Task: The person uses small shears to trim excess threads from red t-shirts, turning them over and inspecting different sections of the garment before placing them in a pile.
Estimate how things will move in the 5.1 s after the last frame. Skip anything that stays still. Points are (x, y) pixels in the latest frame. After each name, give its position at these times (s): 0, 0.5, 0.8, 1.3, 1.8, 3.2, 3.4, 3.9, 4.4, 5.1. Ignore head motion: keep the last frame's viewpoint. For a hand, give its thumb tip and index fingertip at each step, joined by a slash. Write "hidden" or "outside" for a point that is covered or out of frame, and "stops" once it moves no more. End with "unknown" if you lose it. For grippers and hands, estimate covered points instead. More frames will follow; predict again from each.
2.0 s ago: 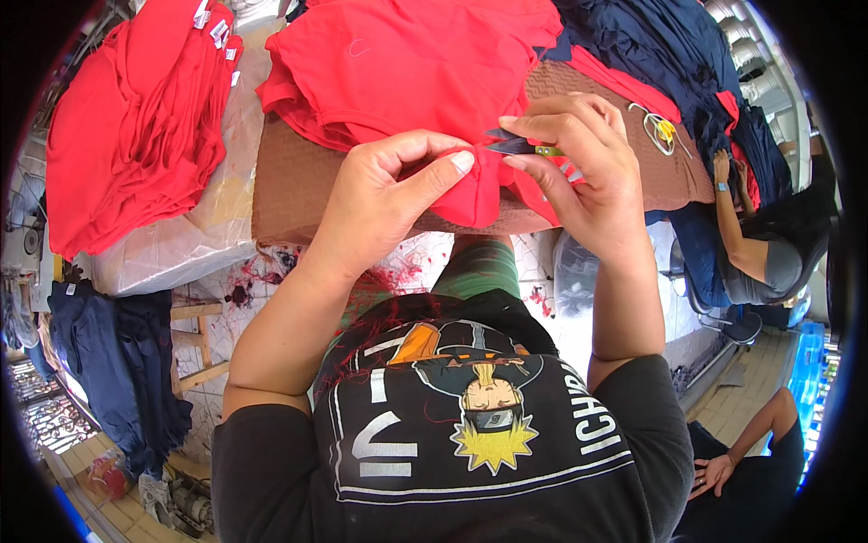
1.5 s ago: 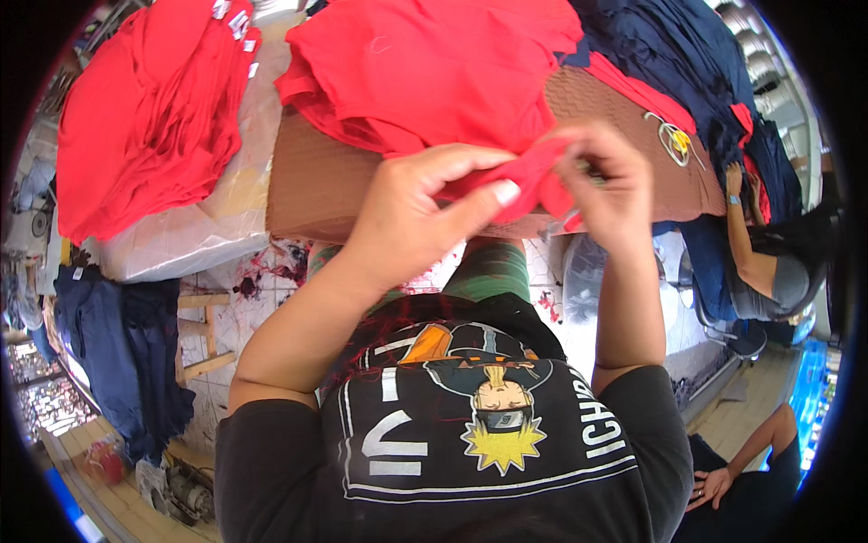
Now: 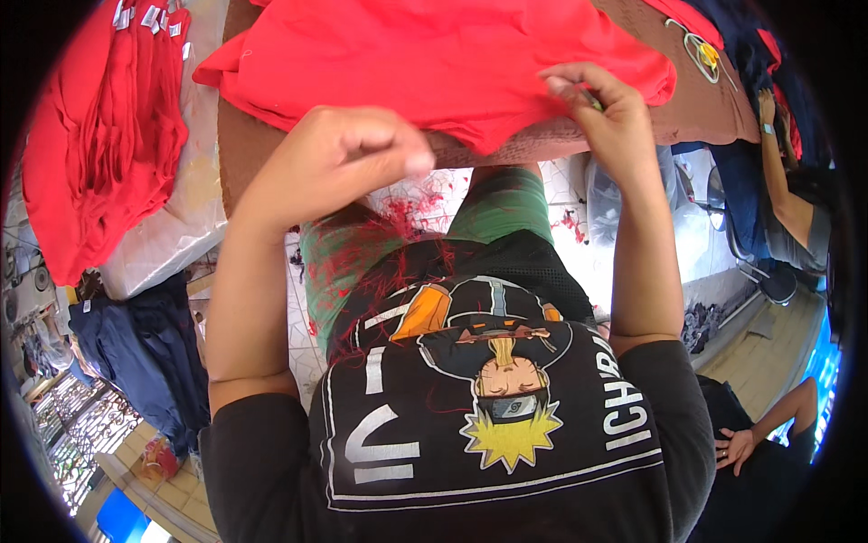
red t-shirt: (434, 71) (433, 81) (428, 85) (424, 84) (427, 66) (453, 67) (455, 66) (454, 68) (449, 55) (444, 52)
small yellow-handled thread shears: (586, 98) (529, 124) (491, 146) (467, 154) (506, 145) (528, 141) (534, 148) (539, 159) (549, 138) (584, 112)
left hand: (422, 167)/(421, 161) (419, 155)/(416, 145) (423, 178)/(421, 168) (413, 177)/(422, 165) (431, 103)/(439, 101) (468, 136)/(475, 116) (472, 144)/(476, 127) (447, 197)/(457, 166) (479, 121)/(490, 95) (506, 149)/(508, 116)
right hand: (552, 86)/(547, 76) (500, 124)/(502, 110) (479, 160)/(484, 132) (463, 163)/(465, 144) (468, 154)/(479, 123) (494, 142)/(496, 143) (501, 145)/(502, 140) (507, 156)/(503, 140) (508, 138)/(506, 131) (550, 110)/(535, 119)

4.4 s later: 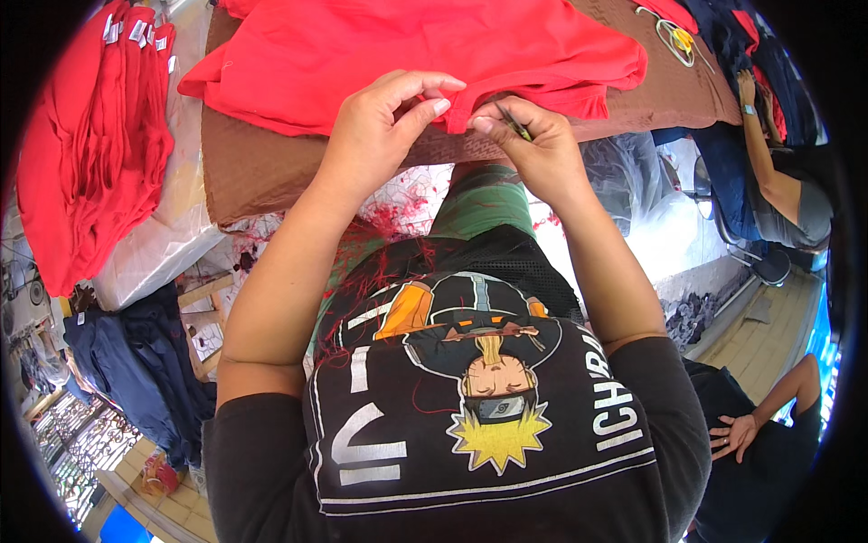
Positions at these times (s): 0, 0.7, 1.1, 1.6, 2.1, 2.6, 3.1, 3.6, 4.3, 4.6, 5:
red t-shirt: (414, 52) (407, 49) (409, 51) (412, 52) (412, 53) (407, 46) (463, 0) outside (400, 32) (402, 36) (398, 39)
small yellow-handled thread shears: (515, 125) (545, 94) (528, 70) (515, 129) (544, 120) (534, 96) (513, 95) (556, 91) (521, 120) (509, 118) (512, 118)
left hand: (445, 112)/(454, 87) (472, 137)/(473, 106) (460, 126)/(458, 115) (453, 100)/(451, 97) (453, 102)/(452, 98) (481, 117)/(476, 104) (432, 86)/(426, 84) (454, 71)/(448, 70) (475, 85)/(473, 92) stops
right hand: (475, 127)/(474, 121) (511, 94)/(498, 105) (491, 74)/(481, 74) (471, 138)/(475, 123) (500, 127)/(501, 130) (492, 108)/(493, 103) (497, 104)/(512, 80) (535, 115)/(546, 88) (511, 130)/(505, 107) stops

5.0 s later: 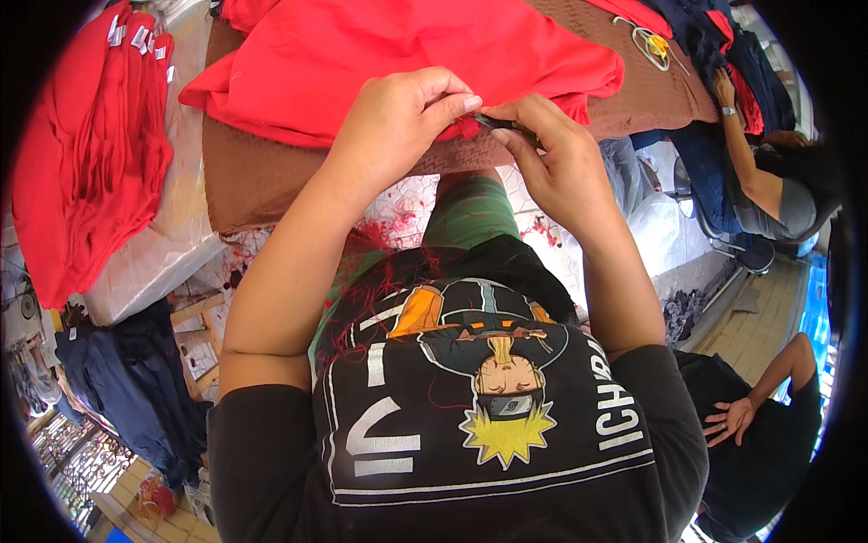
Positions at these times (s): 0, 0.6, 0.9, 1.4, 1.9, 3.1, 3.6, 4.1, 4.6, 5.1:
red t-shirt: (400, 54) (406, 50) (407, 51) (396, 60) (404, 12) (428, 26) (427, 29) (422, 28) (422, 41) (417, 52)
small yellow-handled thread shears: (506, 126) (506, 136) (498, 140) (491, 136) (512, 89) (521, 83) (571, 88) (538, 95) (544, 92) (537, 109)
left hand: (469, 102)/(465, 101) (470, 95)/(468, 96) (465, 123)/(462, 120) (448, 179)/(434, 139) (394, 76)/(403, 42) (464, 101)/(472, 51) (481, 97)/(485, 63) (476, 97)/(479, 60) (393, 62)/(389, 57) (389, 48)/(369, 42)
right hand: (501, 136)/(498, 118) (498, 146)/(501, 129) (499, 145)/(500, 131) (495, 140)/(488, 115) (481, 74)/(483, 62) (480, 75)/(490, 67) (506, 72)/(512, 72) (503, 105)/(512, 79) (514, 101)/(526, 73) (503, 118)/(514, 94)

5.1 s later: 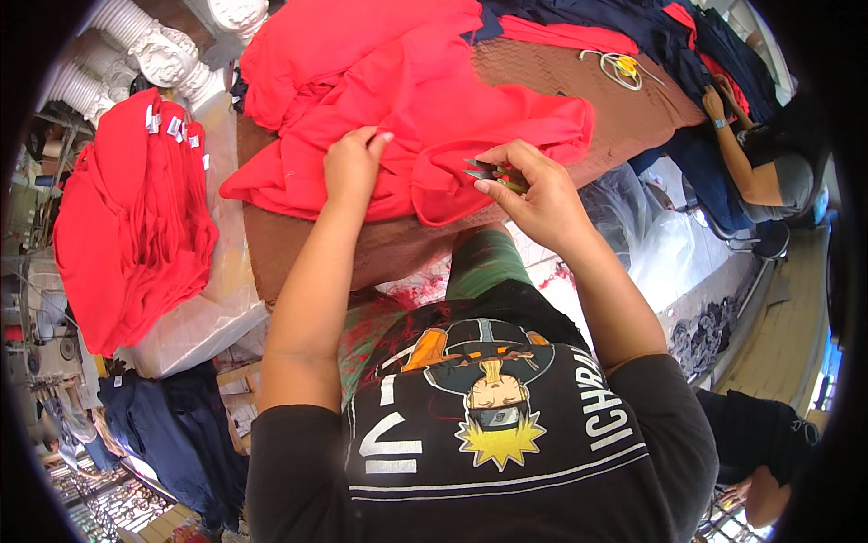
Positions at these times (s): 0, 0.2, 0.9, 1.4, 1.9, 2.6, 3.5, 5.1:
red t-shirt: (414, 133) (414, 133) (405, 135) (379, 143) (387, 146) (370, 123) (370, 123) outside
small yellow-handled thread shears: (502, 175) (508, 169) (503, 152) (671, 325) (543, 159) (589, 65) (551, 68) (551, 68)
left hand: (389, 134)/(372, 129) (350, 121)/(354, 124) (427, 190)/(415, 167) (269, 115)/(261, 97) (353, 212)/(323, 186) (66, 133)/(103, 57) outside unknown
right hand: (483, 186)/(489, 163) (488, 179)/(497, 158) (485, 162)/(480, 139) (703, 447)/(680, 470) (532, 162)/(546, 151) (568, 59)/(574, 67) (531, 142)/(541, 135) unknown

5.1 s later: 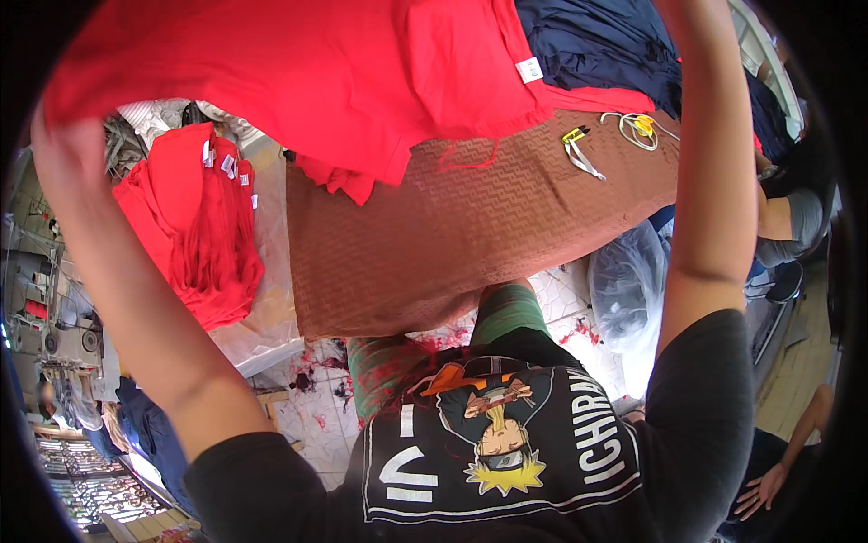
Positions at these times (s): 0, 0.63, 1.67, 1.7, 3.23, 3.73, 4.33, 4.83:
red t-shirt: (353, 68) (419, 214) (431, 194) (430, 196) (446, 213) stops
thin red fabric scrap: (468, 163) hidden hidden hidden hidden hidden (799, 315) (666, 325)
right hand: outside (530, 242)/(539, 226) (465, 188)/(473, 159) (462, 189)/(470, 160) unknown

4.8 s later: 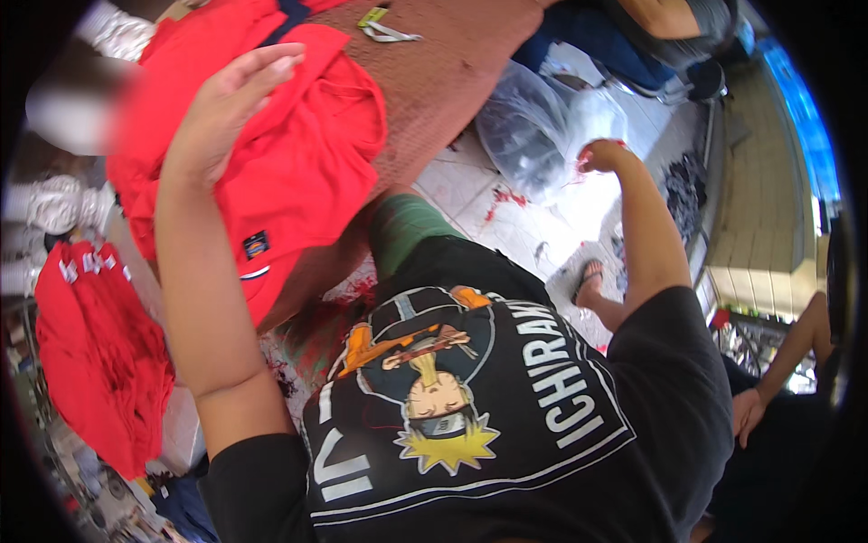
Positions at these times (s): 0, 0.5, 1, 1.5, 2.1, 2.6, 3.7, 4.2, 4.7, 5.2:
red t-shirt: (298, 163) (298, 163) (298, 163) (270, 188) (270, 196) (276, 198) (195, 156) (89, 213) hidden (89, 349)
thin red fabric scrap: (586, 160) (544, 158) hidden hidden hidden hidden hidden hidden hidden hidden
left hand: (280, 61)/(295, 51) (263, 76)/(283, 61) (52, 299)/(57, 279) (165, 218)/(157, 215) (165, 175)/(160, 160) (186, 302)/(172, 305) (114, 299)/(139, 250) unknown
right hand: (584, 169)/(584, 162) (602, 152)/(606, 142) (409, 24)/(392, 12) (320, 117)/(305, 100) (248, 131)/(232, 119) (361, 96)/(378, 92) (297, 40)/(279, 74) unknown

